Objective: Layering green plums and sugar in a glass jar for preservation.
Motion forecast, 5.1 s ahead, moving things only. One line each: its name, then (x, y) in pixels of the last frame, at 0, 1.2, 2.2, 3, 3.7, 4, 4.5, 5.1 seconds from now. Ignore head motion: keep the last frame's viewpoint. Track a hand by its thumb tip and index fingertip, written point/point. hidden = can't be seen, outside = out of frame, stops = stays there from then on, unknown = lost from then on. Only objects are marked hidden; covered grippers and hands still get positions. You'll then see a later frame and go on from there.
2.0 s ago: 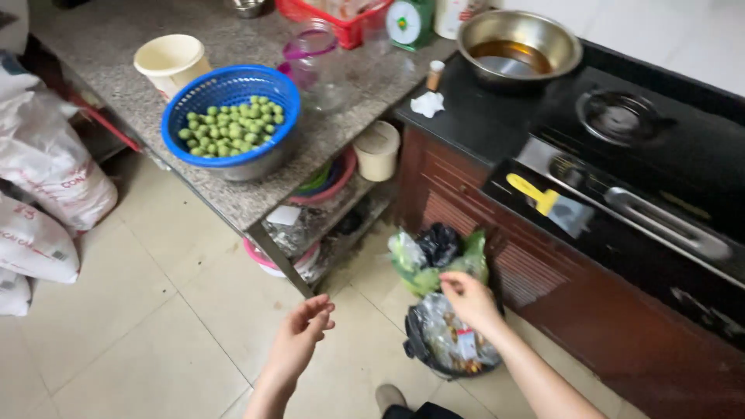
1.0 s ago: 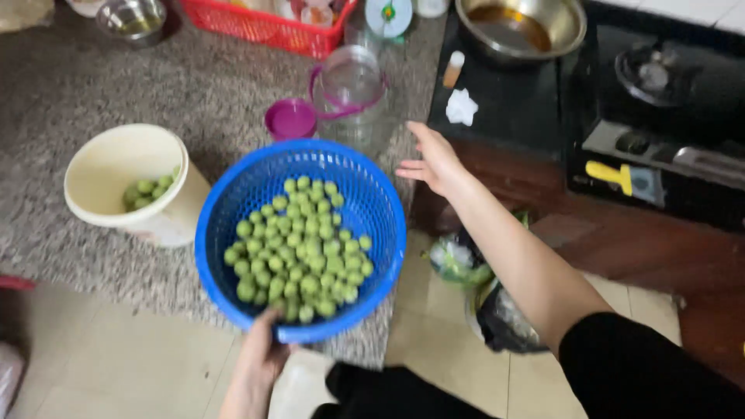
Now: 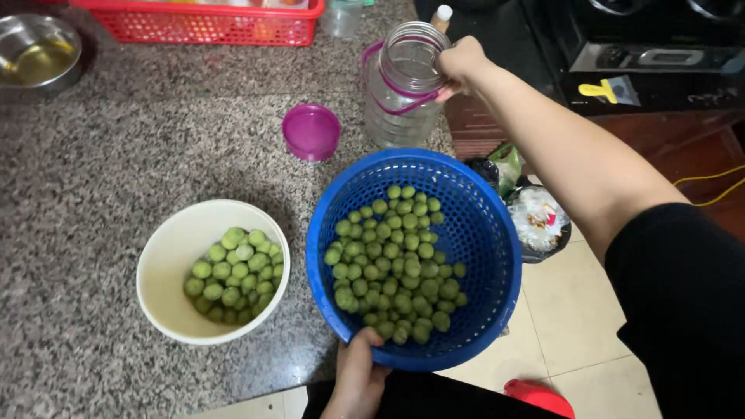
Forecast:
blue plastic colander: (413, 258) (336, 140) stops
glass jar with purple handle: (404, 87) (460, 252) (396, 276) (410, 288) stops
handful of green plums: hidden hidden hidden (332, 158) (341, 135) (352, 125) (439, 212) (451, 256)
left hand: (374, 343)/(372, 320) (366, 226)/(356, 241) (309, 171)/(299, 140) (334, 190)/(310, 124) (342, 174)/(334, 119) (346, 159)/(346, 103) (421, 241)/(435, 177) (433, 282)/(455, 223)
right hand: (443, 68)/(440, 73) (517, 245)/(508, 216) (440, 242)/(434, 228) (351, 192)/(352, 130) (343, 157)/(333, 100) (352, 155)/(348, 92) (441, 258)/(445, 175) (452, 295)/(452, 230)

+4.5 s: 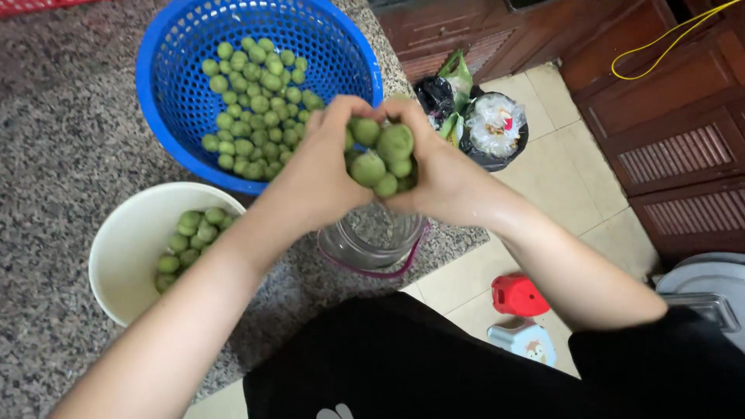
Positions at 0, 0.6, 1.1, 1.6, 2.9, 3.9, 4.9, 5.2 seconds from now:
handful of green plums: (381, 155) (402, 197) (397, 219) (374, 226) (374, 226) hidden hidden hidden
handful of green plums: hidden hidden hidden hidden (283, 113) (416, 206) (386, 234) (386, 234)
left hand: (368, 189)/(369, 116) (387, 229)/(400, 163) (388, 228)/(399, 169) (334, 166)/(356, 116) (277, 143)/(275, 93) (390, 228)/(402, 177) (279, 263)/(284, 255) (307, 291)/(313, 255)
right hand: (390, 204)/(375, 113) (410, 236)/(399, 171) (423, 223)/(399, 194) (440, 165)/(420, 155) (298, 143)/(277, 86) (426, 238)/(405, 173) (417, 203)/(410, 175) (420, 181)/(418, 168)

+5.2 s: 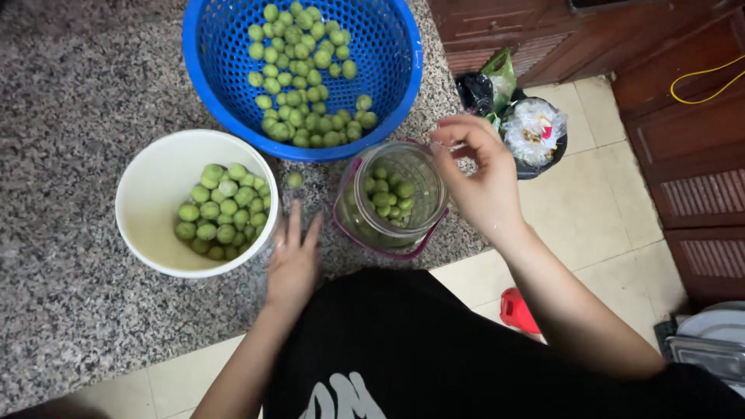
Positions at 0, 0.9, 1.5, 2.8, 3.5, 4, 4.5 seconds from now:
cream plastic bucket: (198, 204) (198, 204) (169, 208) outside (99, 183) (104, 188) hidden
single green plum: (294, 180) (317, 209) hidden hidden hidden hidden hidden
pile of green plums: (223, 211) (223, 211) (185, 222) hidden hidden hidden hidden
left hand: (310, 253)/(320, 219) (332, 212)/(323, 203) (59, 234)/(18, 211) outside (46, 288)/(5, 274) unknown
right hand: (432, 150)/(432, 136) (466, 136)/(462, 128) (225, 236)/(197, 219) (296, 3)/outside (152, 260)/(147, 234) (392, 245)/(381, 231) (700, 351)/(690, 335)

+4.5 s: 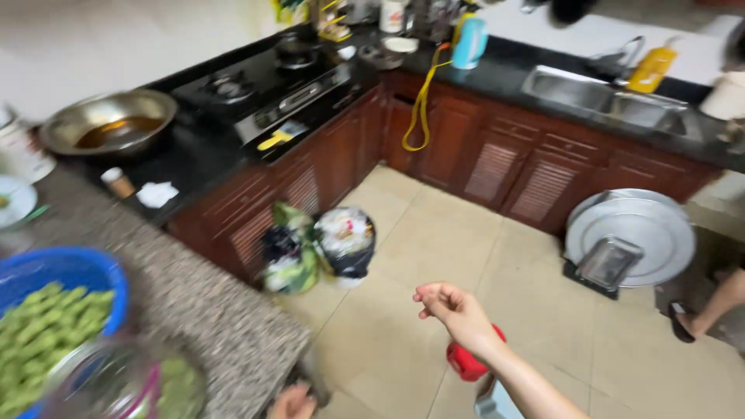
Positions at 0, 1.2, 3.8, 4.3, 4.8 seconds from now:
large metal spoon: hidden hidden outside (419, 33) (454, 94)
right hand: (426, 301)/(415, 296) (510, 115)/(507, 114) outside (424, 46)/(434, 61) (405, 155)/(396, 160)

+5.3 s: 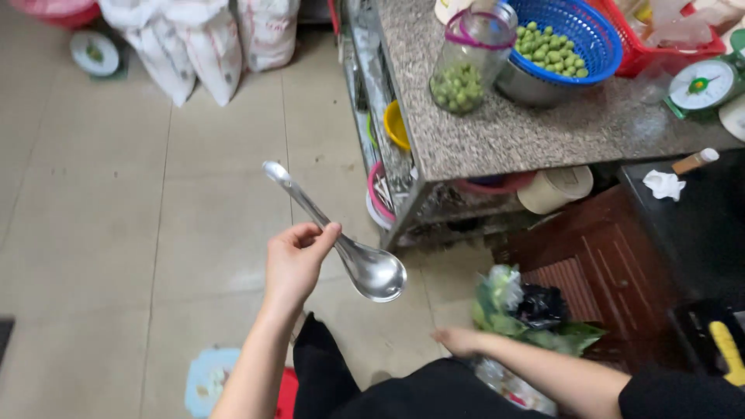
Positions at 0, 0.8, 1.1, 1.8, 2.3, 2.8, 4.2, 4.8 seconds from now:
glass jar with purple handle: (471, 58) (471, 58) (471, 58) (471, 58) (471, 58) (471, 58) (457, 57) (455, 64)
large metal spoon: (343, 242) (369, 90) (358, 68) (351, 43) outside outside outside outside
left hand: (334, 225)/(332, 238) (363, 66)/(360, 83) (357, 4)/outside (337, 39)/(329, 53) outside outside outside/(448, 23) (439, 19)/(438, 45)
right hand: (438, 337)/(439, 345) (352, 159)/(354, 159) (365, 78)/(363, 80) (372, 43)/(382, 36) (383, 34)/(392, 35) (373, 1)/outside (489, 2)/(500, 13) (493, 4)/(501, 8)

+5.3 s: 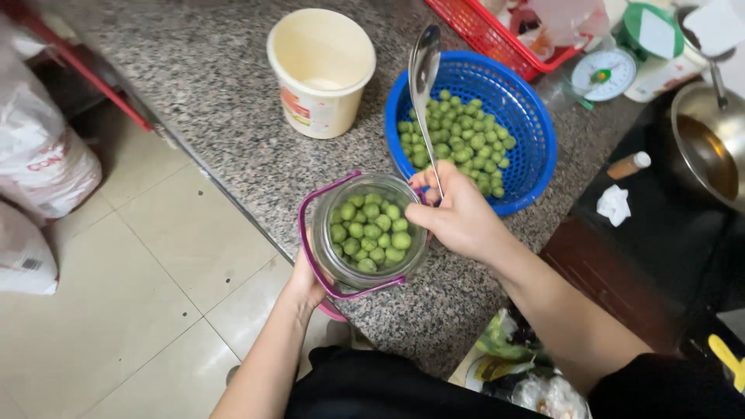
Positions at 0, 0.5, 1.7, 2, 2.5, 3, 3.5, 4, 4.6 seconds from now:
glass jar with purple handle: (365, 234) (40, 354) (204, 255) (306, 195) (354, 131) (355, 137) (315, 172) hidden hidden
large metal spoon: (424, 111) (51, 135) (378, 166) (436, 156) (456, 125) (459, 100) (148, 101) outside outside
left hand: (326, 271)/(342, 272) (145, 346)/(195, 315) (237, 229)/(269, 233) (299, 202)/(319, 211) (325, 174)/(337, 189) (316, 160)/(329, 178) (69, 184)/(95, 181) outside outside
right hand: (409, 211)/(428, 192) (135, 265)/(142, 226) (323, 245)/(351, 234) (367, 211)/(401, 209) (390, 174)/(420, 173) (414, 130)/(423, 158) (179, 144)/(167, 150) outside outside

